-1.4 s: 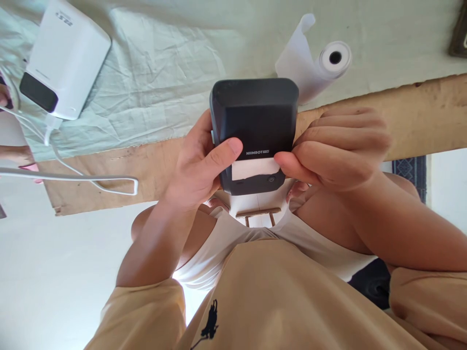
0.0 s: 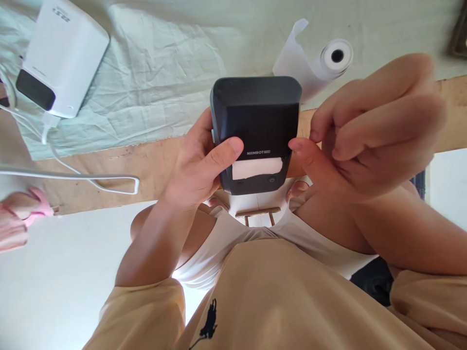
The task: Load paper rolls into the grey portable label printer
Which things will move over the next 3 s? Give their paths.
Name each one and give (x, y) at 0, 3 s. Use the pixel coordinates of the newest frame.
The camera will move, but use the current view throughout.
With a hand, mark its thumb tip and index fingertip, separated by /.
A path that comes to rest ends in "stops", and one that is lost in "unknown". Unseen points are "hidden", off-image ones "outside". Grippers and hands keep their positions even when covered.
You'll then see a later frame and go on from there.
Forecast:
grey portable label printer: (255, 133) (252, 119)
thin white paper roll: (257, 167) (260, 157)
left hand: (238, 129)/(243, 121) (185, 99)/(238, 104)
right hand: (303, 133)/(357, 159) (276, 135)/(299, 131)

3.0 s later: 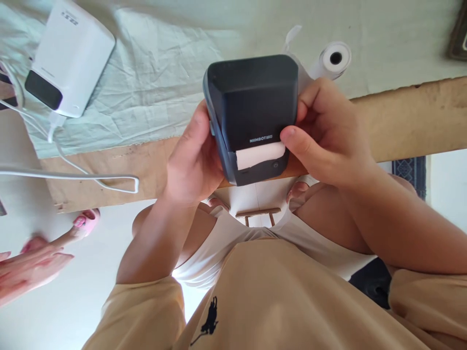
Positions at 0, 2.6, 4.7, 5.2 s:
grey portable label printer: (252, 119) (262, 133) (261, 134) (265, 135)
thick white paper roll: (328, 63) (328, 63) (265, 131) (263, 146)
thin white paper roll: (260, 156) (382, 44) stops
left hand: (188, 99)/(239, 104) (225, 115)/(255, 116) (245, 131)/(260, 114) (250, 153)/(241, 76)

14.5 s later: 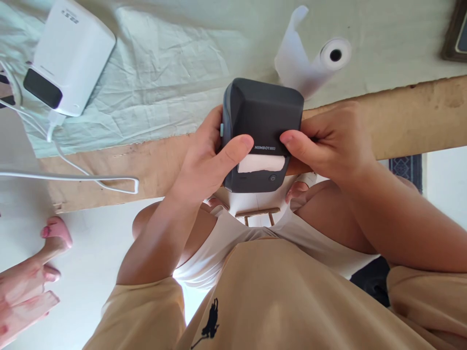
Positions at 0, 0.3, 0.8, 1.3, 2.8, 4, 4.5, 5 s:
grey portable label printer: (261, 134) (261, 134) (263, 133) (264, 133) (264, 128) (269, 130) (266, 127) (263, 124)
thin white paper roll: (261, 163) (263, 162) (263, 165) (261, 165) (262, 162) (274, 137) (280, 142) (321, 100)
left hand: (255, 126)/(250, 119) (256, 121)/(251, 118) (256, 120)/(250, 117) (249, 113)/(248, 117) (210, 102)/(244, 112) (243, 95)/(255, 111) unknown
right hand: (274, 136)/(319, 151) (283, 132)/(319, 159) (284, 145)/(328, 164) (294, 146)/(333, 165) (290, 138)/(333, 160) (315, 120)/(281, 125) (286, 151)/(283, 138) unknown

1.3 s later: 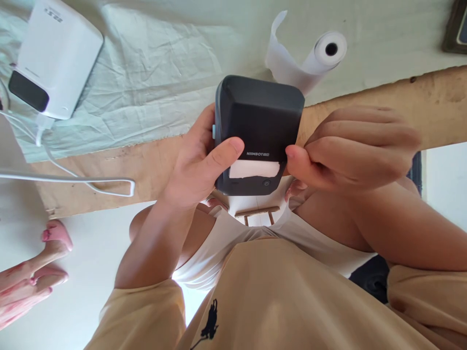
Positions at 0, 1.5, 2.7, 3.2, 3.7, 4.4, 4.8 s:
grey portable label printer: (258, 134) (258, 129) (262, 131) (259, 128) (257, 125) stops
thick white paper roll: (318, 60) (318, 60) (318, 60) (318, 60) (318, 60) (328, 79) (324, 84)
thin white paper roll: (254, 169) (256, 165) (266, 140) (273, 144) (316, 99) (392, 18) (392, 18)
left hand: (240, 114)/(242, 118) (201, 103)/(238, 112) (233, 96)/(249, 111) unknown
right hand: (289, 147)/(330, 166) (285, 139)/(330, 161) (309, 121)/(275, 126) (281, 152)/(278, 139) unknown

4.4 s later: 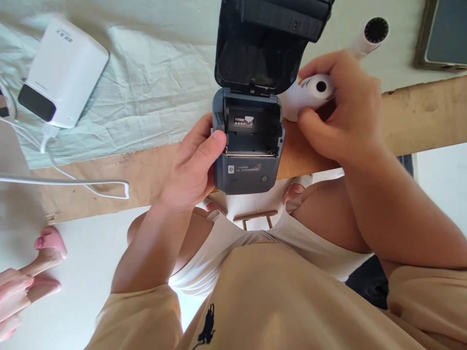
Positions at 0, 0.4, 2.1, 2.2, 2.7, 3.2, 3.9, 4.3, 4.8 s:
thick white paper roll: (309, 94) (305, 99) (246, 148) (250, 149) (254, 174) (249, 175) stops
left hand: (224, 116)/(243, 123) (220, 115)/(239, 122) (236, 148)/(237, 116) (248, 165)/(237, 110) (242, 181)/(238, 117) (234, 154)/(236, 123) (234, 156)/(241, 122) (233, 155)/(233, 119) (239, 151)/(237, 118)
right hand: (301, 118)/(296, 83) (296, 123)/(295, 81) (257, 177)/(261, 164) (289, 154)/(288, 138) (287, 125)/(281, 94) (254, 162)/(254, 107) (257, 162)/(255, 102) (269, 151)/(266, 139) (268, 148)/(267, 153)

